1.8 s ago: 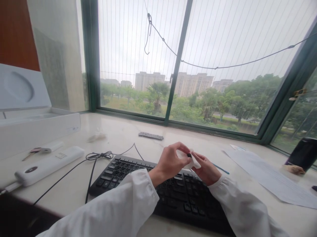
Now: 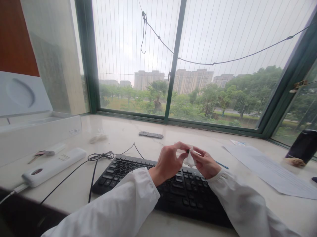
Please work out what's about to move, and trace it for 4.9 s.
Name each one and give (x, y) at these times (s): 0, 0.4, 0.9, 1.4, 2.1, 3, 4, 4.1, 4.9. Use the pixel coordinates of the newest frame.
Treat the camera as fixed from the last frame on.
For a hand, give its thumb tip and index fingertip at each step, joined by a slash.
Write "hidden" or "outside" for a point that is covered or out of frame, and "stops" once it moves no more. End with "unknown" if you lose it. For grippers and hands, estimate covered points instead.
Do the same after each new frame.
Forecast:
small black keycap: (189, 151) (187, 150) (187, 150) (185, 149) (183, 148) (184, 152) (146, 147) (135, 150) (118, 160)
left hand: (187, 154)/(192, 150) (185, 152)/(190, 150) (184, 152)/(188, 151) (183, 151)/(187, 147) (184, 152)/(183, 148) (186, 156)/(187, 150) (147, 150)/(147, 147) (137, 153)/(137, 149) (118, 162)/(121, 159)
right hand: (190, 151)/(187, 146) (189, 150)/(185, 148) (188, 152)/(182, 152) (189, 150)/(182, 153) (191, 148)/(190, 147) (186, 152)/(181, 152) (191, 149)/(186, 149) stops

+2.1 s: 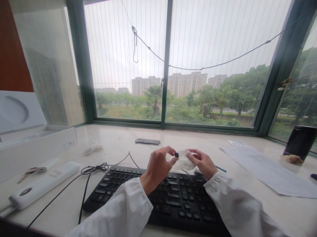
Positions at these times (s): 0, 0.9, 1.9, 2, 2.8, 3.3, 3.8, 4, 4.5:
small black keycap: (176, 155) (178, 159) (139, 156) (129, 160) (113, 171) (113, 172) (113, 172) (113, 173) hidden
white cleaning wipe: (184, 161) (181, 168) (185, 162) (185, 162) (185, 164) stops
left hand: (178, 159)/(177, 154) (180, 163)/(181, 157) (141, 159)/(141, 155) (131, 163)/(131, 159) (112, 174)/(115, 171) (112, 173)/(115, 172) (110, 170)/(115, 171) (111, 172)/(116, 172) (115, 175)/(111, 166)
right hand: (186, 154)/(185, 152) (180, 159)/(176, 158) (186, 155)/(182, 154) (186, 155)/(182, 155) (185, 156)/(181, 156) stops

